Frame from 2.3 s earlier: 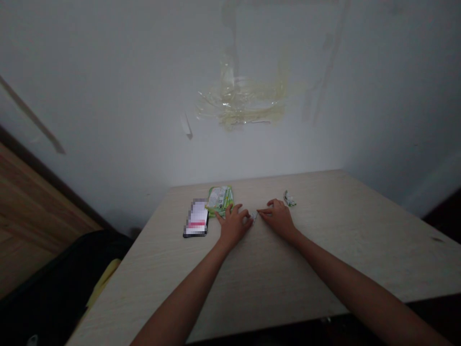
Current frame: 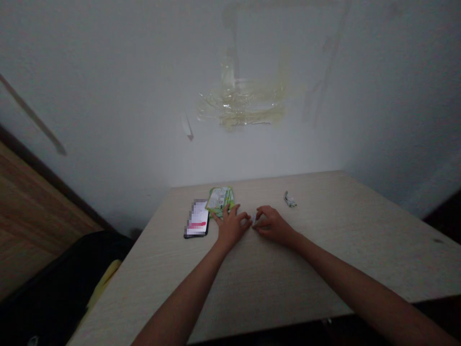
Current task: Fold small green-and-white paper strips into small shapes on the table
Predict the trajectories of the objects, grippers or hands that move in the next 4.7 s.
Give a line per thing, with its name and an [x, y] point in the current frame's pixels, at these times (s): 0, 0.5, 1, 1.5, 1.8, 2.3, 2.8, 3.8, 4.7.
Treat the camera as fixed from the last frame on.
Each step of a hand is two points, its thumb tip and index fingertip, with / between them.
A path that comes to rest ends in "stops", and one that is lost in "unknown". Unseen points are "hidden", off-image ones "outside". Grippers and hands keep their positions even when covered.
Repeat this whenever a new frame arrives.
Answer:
right hand: [258, 229]/[253, 229] [260, 219]/[256, 218] [261, 216]/[259, 213] [261, 218]/[256, 210] [259, 219]/[258, 216] [258, 218]/[258, 215] [258, 216]/[257, 213] [261, 221]/[256, 221] [259, 224]/[256, 216]

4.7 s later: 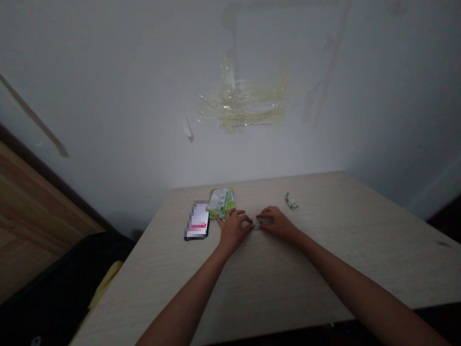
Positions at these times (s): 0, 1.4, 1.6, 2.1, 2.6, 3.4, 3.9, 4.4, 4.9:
right hand: [260, 225]/[256, 217] [261, 222]/[257, 224] [260, 221]/[258, 222] [259, 222]/[256, 220] [260, 221]/[256, 217] [262, 224]/[259, 225] stops

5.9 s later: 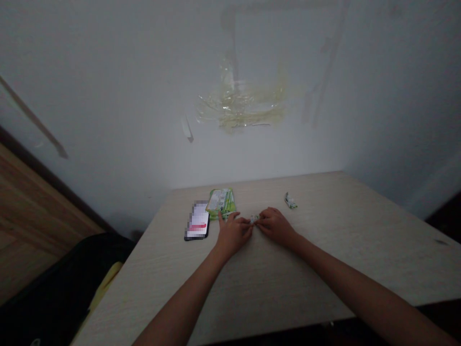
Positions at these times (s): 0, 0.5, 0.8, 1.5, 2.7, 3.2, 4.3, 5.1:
left hand: [252, 228]/[255, 227] [252, 229]/[255, 227] [252, 229]/[255, 226] [252, 226]/[253, 227] [251, 220]/[251, 220] [251, 219]/[251, 217] [250, 219]/[250, 219] [244, 216]/[244, 217]
right hand: [259, 225]/[256, 225] [258, 225]/[255, 226] [258, 224]/[256, 225] [258, 221]/[256, 215] [257, 220]/[256, 217] [256, 220]/[256, 218] [257, 218]/[257, 218] [263, 211]/[263, 212]

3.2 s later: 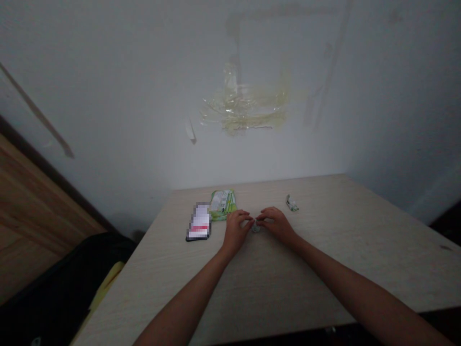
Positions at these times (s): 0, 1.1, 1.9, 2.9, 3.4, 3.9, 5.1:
right hand: [258, 222]/[257, 220] [258, 220]/[258, 220] [265, 213]/[264, 215] [265, 216]/[263, 214] [263, 223]/[262, 220] [258, 219]/[263, 220] [258, 221]/[257, 218]

